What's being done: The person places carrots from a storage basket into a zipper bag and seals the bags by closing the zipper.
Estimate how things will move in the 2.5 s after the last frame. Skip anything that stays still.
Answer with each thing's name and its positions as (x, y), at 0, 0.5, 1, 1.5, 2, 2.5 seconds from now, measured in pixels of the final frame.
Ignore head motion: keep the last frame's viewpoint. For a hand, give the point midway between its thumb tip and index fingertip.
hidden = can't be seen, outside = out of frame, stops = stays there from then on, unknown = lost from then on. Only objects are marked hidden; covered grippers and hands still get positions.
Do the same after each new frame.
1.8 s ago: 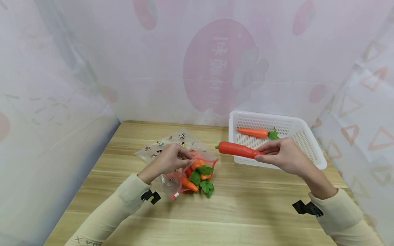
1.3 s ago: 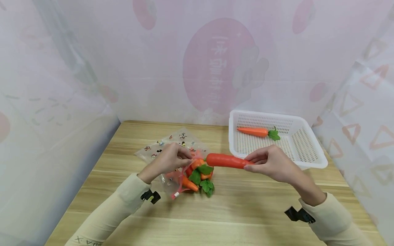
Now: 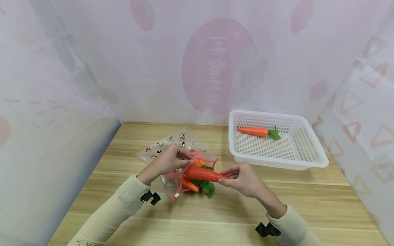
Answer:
red-orange carrot without leaves: (204, 174) (199, 174) (194, 174) (190, 176) stops
right hand: (214, 178) (204, 180) (195, 180) (187, 179) (192, 178) (202, 172)

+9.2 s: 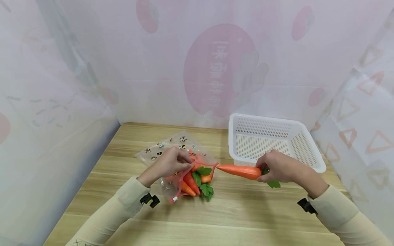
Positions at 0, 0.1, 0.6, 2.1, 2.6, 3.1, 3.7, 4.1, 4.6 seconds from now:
orange carrot with green leaves: (245, 172) (244, 173) (238, 179) (213, 172) (208, 168) (205, 165) stops
right hand: (251, 178) (250, 180) (242, 188) (215, 182) (208, 179) (203, 174) (210, 165) stops

